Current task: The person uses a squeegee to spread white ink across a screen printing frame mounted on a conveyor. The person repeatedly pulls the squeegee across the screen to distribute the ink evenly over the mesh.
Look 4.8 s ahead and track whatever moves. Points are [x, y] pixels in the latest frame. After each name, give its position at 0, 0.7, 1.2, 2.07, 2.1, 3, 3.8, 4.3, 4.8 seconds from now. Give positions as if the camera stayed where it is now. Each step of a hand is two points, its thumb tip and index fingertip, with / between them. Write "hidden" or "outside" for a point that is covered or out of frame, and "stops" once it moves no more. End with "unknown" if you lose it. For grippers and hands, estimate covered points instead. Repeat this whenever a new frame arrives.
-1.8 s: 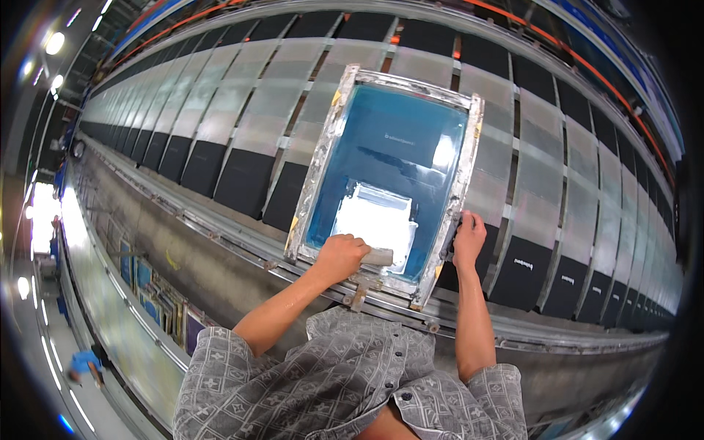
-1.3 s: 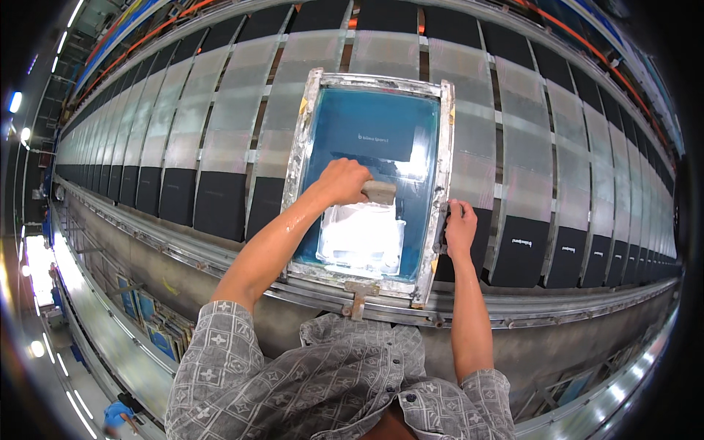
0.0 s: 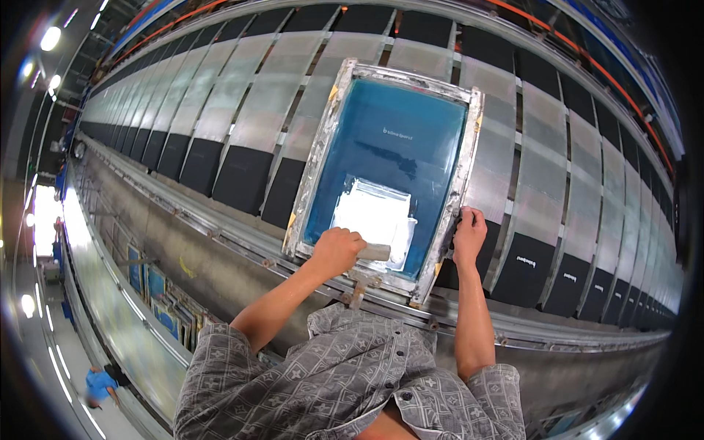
squeegee: [368, 252] [382, 223] [383, 210] [314, 187] [318, 180] [306, 201] [251, 173] [261, 151] [256, 163]
screen printing frame with blue mesh: [387, 178] [388, 180] [386, 181] [325, 165] [326, 165] [319, 159] [274, 148] stops
left hand: [353, 255]/[360, 247] [371, 229]/[374, 219] [369, 212]/[381, 204] [302, 196]/[308, 186] [305, 185]/[312, 174] [291, 206]/[302, 195] [242, 179]/[245, 172] [252, 156]/[258, 147] [247, 165]/[249, 160]
right hand: [465, 208]/[460, 211] [465, 212]/[459, 215] [466, 208]/[461, 210] [400, 189]/[398, 193] [399, 189]/[397, 193] [396, 178]/[393, 181] [333, 166]/[334, 172] [323, 165]/[323, 171] [330, 164]/[336, 170]

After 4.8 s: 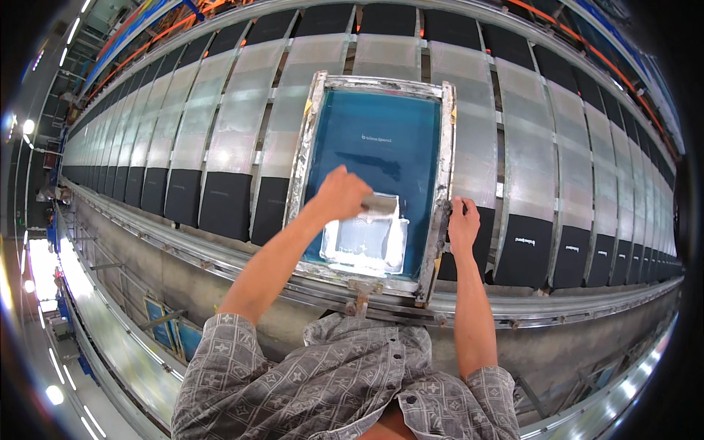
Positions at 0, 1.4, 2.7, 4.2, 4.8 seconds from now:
squeegee: [375, 206] [302, 190] [233, 231] [191, 216] [193, 187]
screen printing frame with blue mesh: [373, 184] [304, 175] [247, 165] [203, 159] [204, 163]
left hand: [363, 209]/[362, 203] [289, 197]/[292, 189] [224, 236]/[226, 228] [183, 219]/[188, 214] [189, 192]/[187, 186]
right hand: [456, 199]/[456, 202] [383, 190]/[385, 195] [312, 175]/[317, 181] [247, 168]/[253, 170] [247, 171]/[254, 175]

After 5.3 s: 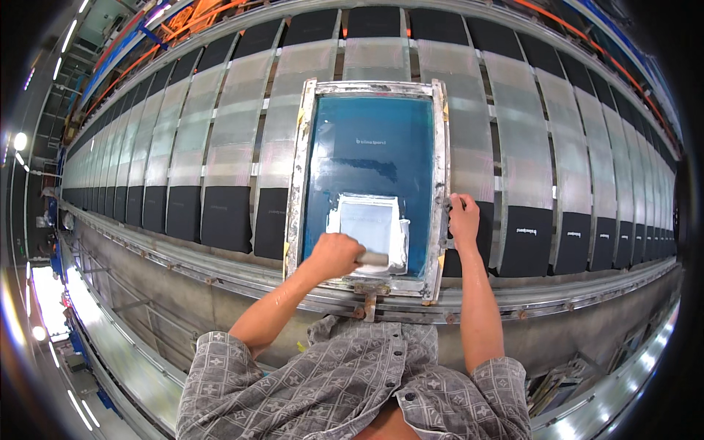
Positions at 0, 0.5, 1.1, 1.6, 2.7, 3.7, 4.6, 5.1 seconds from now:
squeegee: [367, 258] [359, 268] [288, 256] [259, 257] [251, 261] [308, 236] [267, 222] [304, 206]
screen printing frame with blue mesh: [368, 186] [362, 183] [290, 178] [292, 180] stops
left hand: [359, 265]/[356, 257] [343, 278]/[356, 263] [275, 258]/[279, 251] [255, 260]/[255, 253] [249, 261]/[251, 251] [306, 232]/[309, 233] [275, 235]/[266, 235] [288, 208]/[288, 203]
right hand: [453, 195]/[451, 199] [448, 184]/[448, 189] [368, 186]/[373, 188] [447, 280]/[457, 268] [477, 330]/[481, 314] [414, 289]/[414, 284] [368, 184]/[373, 182] [372, 188]/[378, 190]

